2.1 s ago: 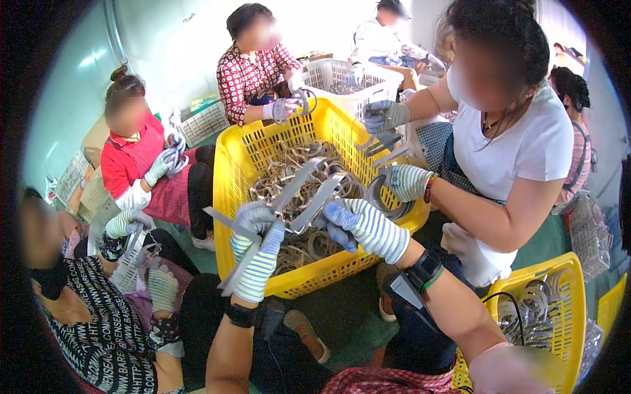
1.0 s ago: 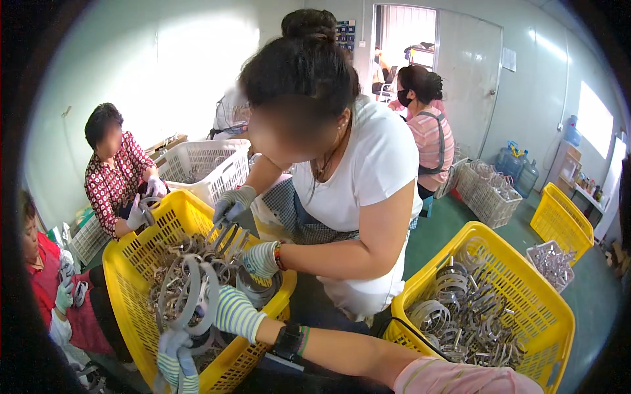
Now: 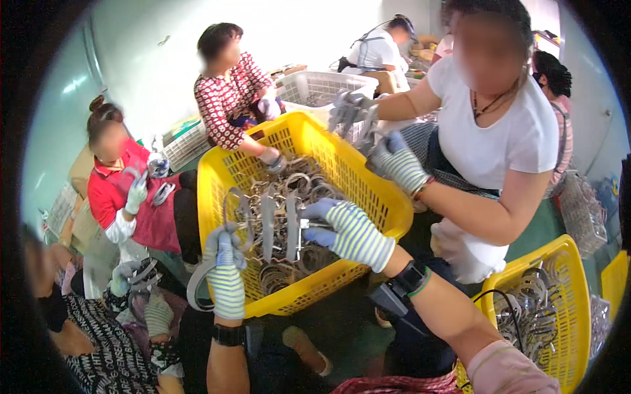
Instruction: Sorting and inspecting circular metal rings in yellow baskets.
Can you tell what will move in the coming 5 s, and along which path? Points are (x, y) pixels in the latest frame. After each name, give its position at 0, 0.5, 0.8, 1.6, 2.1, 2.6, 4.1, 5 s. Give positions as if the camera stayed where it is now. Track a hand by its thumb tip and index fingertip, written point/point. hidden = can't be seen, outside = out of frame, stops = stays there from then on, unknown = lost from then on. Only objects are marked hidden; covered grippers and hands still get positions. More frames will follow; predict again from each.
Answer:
metal wire rack with rings: (274, 227) (276, 227) (281, 215) (282, 213) (283, 213) (282, 215) (586, 249) (512, 389)
bunch of loose metal rings: (204, 281) (207, 288) (205, 282) (206, 283) (217, 285) (216, 286) hidden hidden
left hand: (222, 233)/(230, 227) (237, 240)/(243, 236) (238, 242)/(244, 233) (255, 256)/(253, 235) (258, 243)/(240, 217) (255, 247)/(249, 229) (254, 227)/(249, 207) (278, 243)/(270, 219)
right hand: (310, 234)/(305, 216) (316, 234)/(309, 214) (322, 224)/(319, 206) (323, 218)/(320, 201) (317, 220)/(313, 214) (323, 216)/(320, 222) (588, 283)/(582, 274) outside

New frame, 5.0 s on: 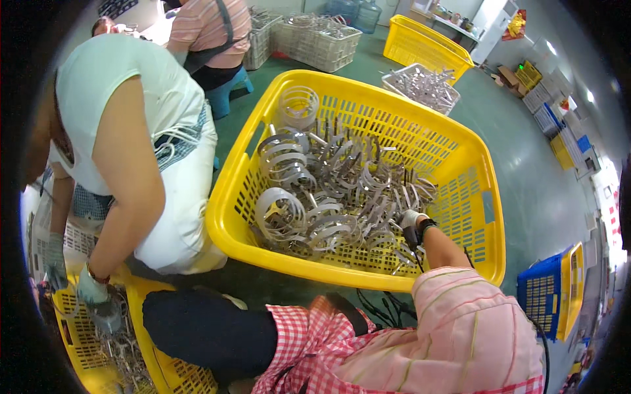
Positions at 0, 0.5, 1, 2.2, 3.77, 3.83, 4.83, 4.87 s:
metal wire rack with rings: hidden hidden hidden (116, 376) (74, 347) (73, 350) (106, 387) (106, 387)
left hand: outside outside/(112, 389) outside/(114, 387) (110, 386)/(114, 386) outside outside unknown
right hand: (401, 229)/(402, 229) (239, 316)/(243, 307) (153, 387)/(153, 375) (128, 371)/(112, 359) (83, 363)/(80, 352) (82, 362)/(79, 352) (112, 365)/(103, 363) (112, 365)/(103, 363)

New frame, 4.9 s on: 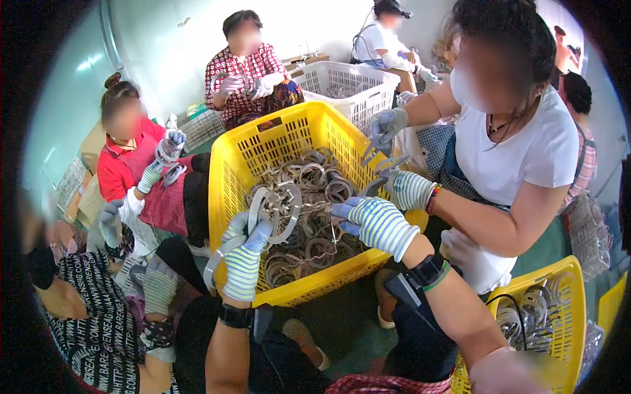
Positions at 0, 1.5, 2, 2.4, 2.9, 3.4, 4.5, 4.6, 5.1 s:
metal wire rack with rings: (308, 212) (311, 201) (310, 204) (307, 203) (309, 202) (293, 201) (290, 205) (292, 205) (297, 200)
bunch of loose metal rings: (225, 256) (246, 252) (229, 247) (233, 253) (255, 254) (247, 254) (243, 252) (245, 251) (235, 253)
left hand: (267, 223)/(264, 221) (283, 229)/(255, 196) (255, 225)/(262, 210) (276, 230)/(264, 215) (293, 237)/(266, 202) (298, 241)/(262, 195) (296, 245)/(257, 196) (298, 245)/(262, 198) (286, 234)/(249, 198)
right hand: (343, 225)/(336, 209) (346, 218)/(342, 201) (351, 213)/(345, 195) (349, 212)/(343, 194) (342, 212)/(342, 199) (327, 223)/(328, 234) (324, 219)/(319, 239) (327, 219)/(318, 237) (325, 215)/(321, 228)

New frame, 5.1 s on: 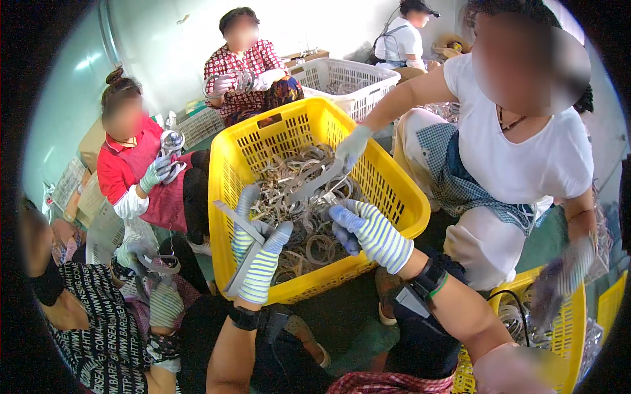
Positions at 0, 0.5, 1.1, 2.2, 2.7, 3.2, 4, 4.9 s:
metal wire rack with rings: (306, 195) (301, 206) (302, 205) (338, 205) (365, 191) (328, 208) (303, 214) (302, 212)
bunch of loose metal rings: (243, 248) (242, 249) (245, 251) (269, 263) (250, 274) (222, 254) (216, 266) (220, 272)
left hand: (294, 229)/(256, 193) (290, 233)/(267, 203) (292, 235)/(271, 205) (325, 264)/(319, 249) (283, 230)/(284, 211) (254, 217)/(261, 207) (250, 219)/(257, 209) (262, 228)/(261, 217)
right hand: (333, 209)/(329, 223) (324, 221)/(319, 236) (331, 216)/(313, 240) (329, 240)/(321, 234) (357, 200)/(350, 195) (344, 212)/(345, 198) (342, 228)/(337, 208) (343, 224)/(344, 204)

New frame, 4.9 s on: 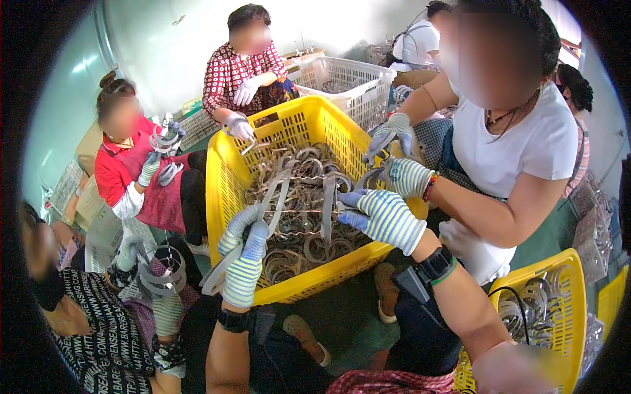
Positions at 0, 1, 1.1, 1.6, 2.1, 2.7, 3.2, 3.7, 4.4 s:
metal wire rack with rings: (303, 207) (311, 197) (308, 196) (313, 187) (314, 194) (310, 195) (313, 194) (309, 195) (326, 213)
bunch of loose metal rings: (221, 269) (225, 272) (225, 273) (228, 262) (249, 275) (243, 271) (246, 274) (242, 267) (302, 269)
left hand: (262, 223)/(261, 212) (280, 237)/(266, 225) (281, 235)/(270, 222) (274, 222)/(255, 190) (295, 230)/(287, 212) (293, 233)/(252, 191) (291, 230)/(277, 206) (288, 224)/(268, 194) (342, 288)/(350, 277)
right hand: (343, 218)/(344, 198) (352, 206)/(350, 192) (351, 204)/(350, 193) (351, 201)/(351, 218) (345, 206)/(341, 212) (337, 215)/(335, 228) (332, 214)/(334, 216) (335, 212)/(329, 236) (321, 244)/(304, 233)

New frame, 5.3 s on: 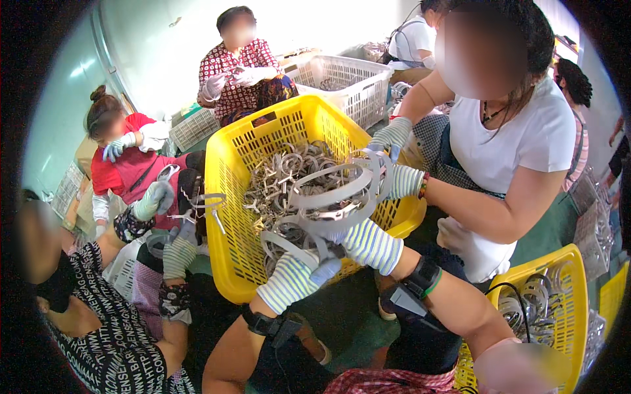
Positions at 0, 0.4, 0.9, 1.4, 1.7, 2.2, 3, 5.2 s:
metal wire rack with rings: (338, 192) (369, 170) (308, 211) (295, 213) (292, 207) (276, 196) (278, 191) (549, 369)
bunch of loose metal rings: (294, 248) (241, 277) (207, 260) (210, 268) (209, 271) hidden hidden hidden
left hand: (336, 269)/(330, 260) (306, 248)/(311, 234) (239, 217)/(249, 208) (255, 227)/(263, 217) (255, 238)/(256, 222) (241, 238)/(243, 222) (248, 233)/(233, 205) (365, 226)/(368, 204)
right hand: (325, 241)/(308, 229) (351, 189)/(338, 178) (341, 223)/(338, 209) (336, 226)/(338, 210) (329, 220)/(335, 213) (323, 216)/(323, 208) (320, 214)/(326, 205) (558, 362)/(554, 357)

